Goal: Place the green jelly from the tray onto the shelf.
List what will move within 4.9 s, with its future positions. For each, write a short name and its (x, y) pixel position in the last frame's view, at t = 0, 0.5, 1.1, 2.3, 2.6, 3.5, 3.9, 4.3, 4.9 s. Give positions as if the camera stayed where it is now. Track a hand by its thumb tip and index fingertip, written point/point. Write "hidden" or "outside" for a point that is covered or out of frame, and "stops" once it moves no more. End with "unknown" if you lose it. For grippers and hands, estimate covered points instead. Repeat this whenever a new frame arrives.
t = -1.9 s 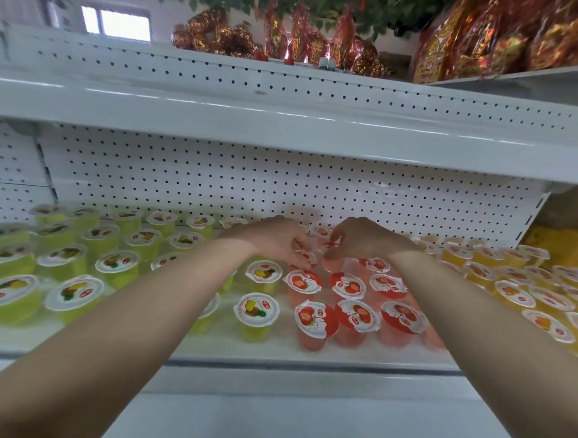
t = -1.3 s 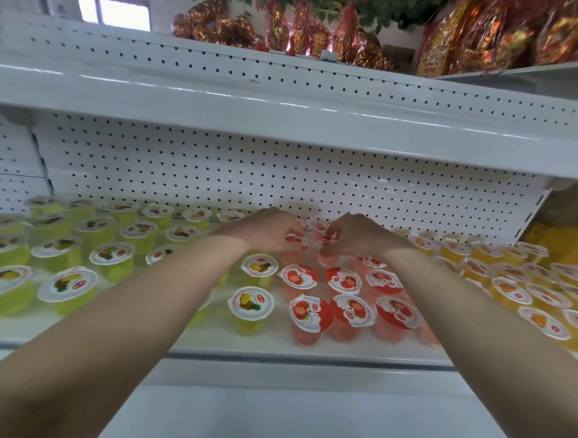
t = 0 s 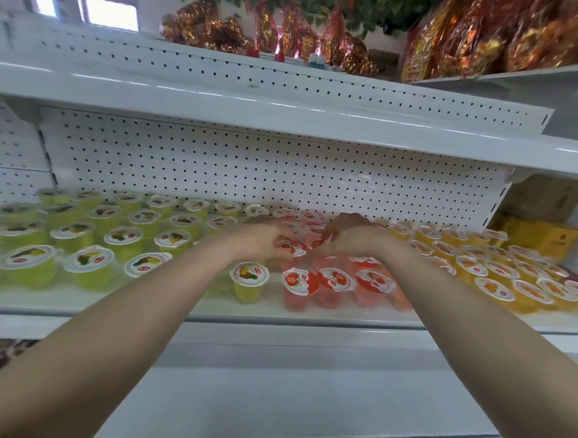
red jelly cup: (299, 287) (299, 287) (292, 281) (286, 284) stops
red jelly cup: (354, 242) (354, 242) (354, 242) (354, 242) (354, 242) (351, 241) (345, 233) hidden hidden
left hand: (297, 257)/(301, 239) (302, 248)/(302, 237) (304, 295)/(302, 267) (306, 216)/(318, 212) (306, 217)/(314, 214) (317, 225)/(324, 226) (313, 229)/(324, 225) (325, 237)/(325, 238) (326, 251)/(330, 245)
right hand: (312, 252)/(328, 248) (326, 246)/(332, 239) (323, 291)/(324, 268) (346, 223)/(349, 210) (335, 229)/(345, 223) (342, 243)/(351, 237) (338, 236)/(343, 226) (354, 259)/(363, 249) (350, 254)/(359, 247)

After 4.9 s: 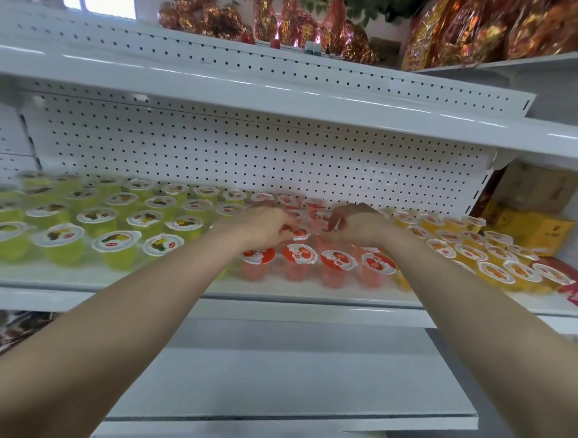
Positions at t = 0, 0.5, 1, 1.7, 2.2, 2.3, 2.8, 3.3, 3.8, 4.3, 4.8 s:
red jelly cup: (367, 246) (367, 246) (367, 246) (367, 246) (367, 246) (367, 246) (367, 246) (367, 246) (368, 246) (360, 237) hidden
red jelly cup: (359, 229) (359, 229) (359, 229) (359, 229) (359, 229) (359, 229) (359, 229) (350, 222) hidden hidden hidden
red jelly cup: hidden hidden hidden (352, 209) (341, 206) (341, 206) (351, 206) hidden hidden hidden hidden
left hand: (294, 232)/(300, 227) (308, 251)/(309, 246) (309, 245)/(309, 245) (312, 210)/(325, 201) (312, 212)/(317, 208) (312, 212)/(316, 210) (318, 215)/(325, 212) (319, 217)/(329, 215) (320, 221)/(336, 227) (315, 230)/(338, 231) (345, 244)/(343, 243)
right hand: (319, 235)/(330, 229) (329, 272)/(331, 252) (328, 260)/(335, 248) (346, 211)/(353, 207) (335, 211)/(348, 209) (332, 209)/(345, 207) (346, 220)/(357, 220) (341, 222)/(349, 218) (351, 236)/(364, 234) (349, 236)/(361, 231) (366, 243)/(376, 248)

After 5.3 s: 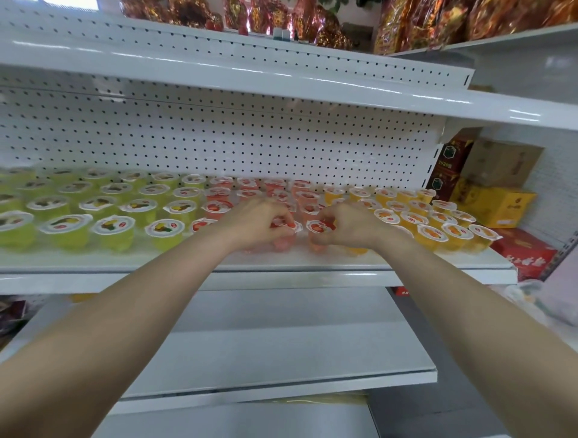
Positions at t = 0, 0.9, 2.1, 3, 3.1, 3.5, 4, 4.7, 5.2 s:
orange jelly cup: hidden (361, 192) (347, 188) (357, 187) (357, 187) hidden hidden hidden hidden
left hand: (293, 229)/(294, 220) (326, 183)/(326, 179) (330, 192)/(326, 181) (356, 206)/(348, 197) (355, 205)/(349, 198) (345, 200)/(336, 195) (372, 213)/(361, 212) (362, 218)/(347, 209) (358, 210)/(350, 204)
right hand: (309, 238)/(325, 234) (360, 186)/(360, 177) (339, 191)/(343, 181) (365, 209)/(363, 198) (364, 207)/(366, 199) (356, 202)/(363, 198) (366, 202)/(372, 194) (371, 215)/(377, 207) (368, 212)/(370, 202)

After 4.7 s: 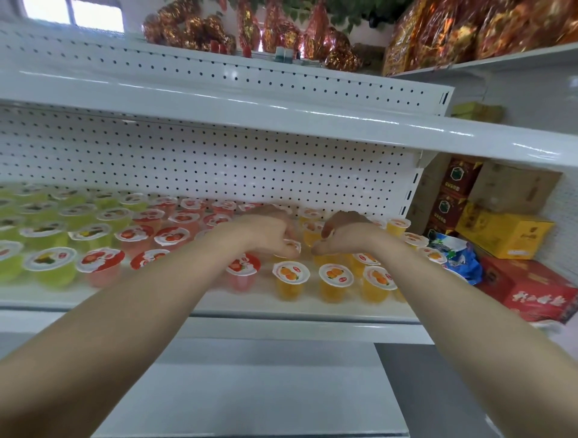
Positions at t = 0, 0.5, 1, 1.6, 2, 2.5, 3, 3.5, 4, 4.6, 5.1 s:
orange jelly cup: (290, 278) (290, 278) (292, 279) (277, 277) stops
orange jelly cup: hidden hidden hidden hidden hidden hidden hidden hidden (349, 222) (333, 220) (334, 218)
orange jelly cup: hidden hidden hidden hidden hidden hidden hidden hidden (374, 226) (367, 223) (359, 221)
left hand: (298, 254)/(290, 241) (292, 245)/(290, 236) (303, 292)/(303, 265) (284, 291)/(287, 265) (280, 230)/(284, 231) (288, 253)/(286, 229) (291, 246)/(288, 239) (295, 237)/(290, 233) (348, 219)/(346, 206) (338, 224)/(337, 209) (339, 221)/(338, 207)
right hand: (312, 250)/(326, 240) (309, 247)/(320, 234) (320, 265)/(339, 268) (315, 281)/(326, 265) (323, 245)/(337, 247) (310, 249)/(327, 239) (306, 247)/(327, 242) (323, 223)/(334, 233) (368, 214)/(365, 203) (358, 227)/(368, 216) (356, 220)/(362, 214)

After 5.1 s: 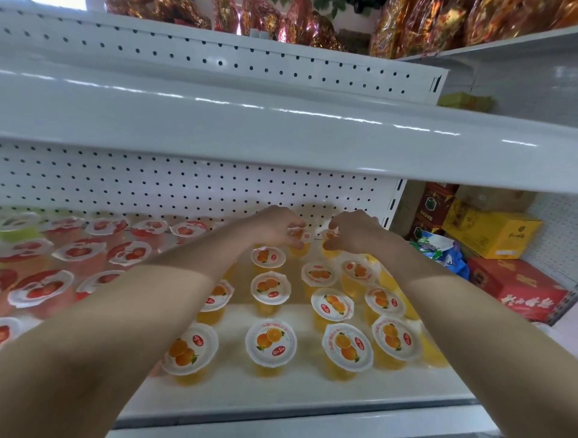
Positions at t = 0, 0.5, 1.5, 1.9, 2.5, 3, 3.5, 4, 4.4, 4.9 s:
orange jelly cup: (346, 351) (346, 351) (346, 351) (346, 351) (346, 351) (346, 351) (346, 351) (346, 351) (346, 349) (322, 344)
orange jelly cup: (393, 343) (393, 343) (393, 343) (393, 343) (393, 343) (393, 343) (393, 343) (393, 343) (392, 343) (375, 333)
orange jelly cup: (331, 309) (331, 309) (331, 309) (331, 309) (333, 311) (311, 305) (310, 305) (314, 316) hidden hidden
orange jelly cup: (384, 304) (384, 304) (384, 304) (384, 304) (380, 301) (353, 296) (354, 290) (363, 299) hidden hidden
orange jelly cup: (318, 277) (318, 277) (303, 263) (303, 266) hidden hidden hidden hidden hidden hidden
orange jelly cup: (357, 273) (357, 273) (342, 262) (342, 262) hidden hidden hidden hidden hidden hidden
left hand: (303, 244)/(304, 223) (315, 237)/(320, 227) (309, 267)/(317, 250) (318, 263)/(323, 247) (348, 311)/(335, 299) (309, 287)/(317, 287) (314, 307)/(321, 281) (337, 283)/(338, 263) (377, 388)/(353, 326) (334, 364)/(326, 324)
right hand: (325, 241)/(335, 230) (336, 248)/(344, 235) (336, 267)/(341, 250) (338, 257)/(347, 242) (357, 303)/(377, 288) (334, 294)/(352, 280) (329, 290)/(349, 275) (384, 277)/(373, 273) (385, 367)/(387, 333) (370, 346)/(376, 320)

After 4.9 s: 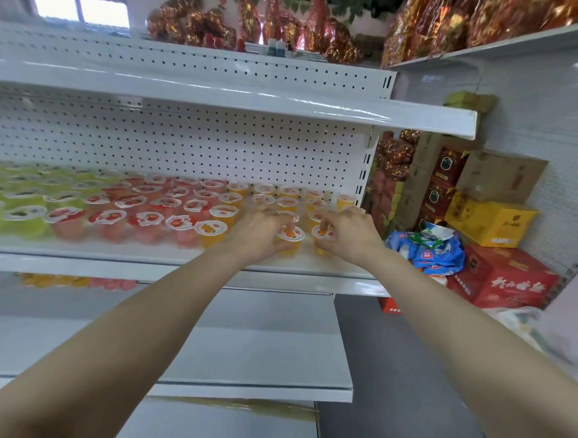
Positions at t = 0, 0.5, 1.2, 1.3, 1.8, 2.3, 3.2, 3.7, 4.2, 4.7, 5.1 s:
orange jelly cup: hidden hidden hidden hidden hidden hidden (354, 218) (354, 218) (354, 218) (343, 213) (341, 210)
left hand: (293, 244)/(291, 226) (289, 211)/(280, 212) (285, 218)/(291, 208) (287, 218)/(292, 208) (282, 193)/(286, 187) (286, 206)/(292, 198) (315, 190)/(316, 188) (306, 193)/(317, 194) (309, 189)/(318, 193) (308, 198)/(321, 200) (302, 199)/(321, 199)
right hand: (317, 240)/(324, 228) (326, 212)/(331, 209) (308, 219)/(315, 214) (309, 219)/(317, 213) (316, 198)/(322, 195) (307, 204)/(316, 202) (341, 197)/(352, 189) (332, 202)/(343, 196) (341, 198)/(363, 206) (335, 209)/(350, 207) (332, 205)/(347, 197)

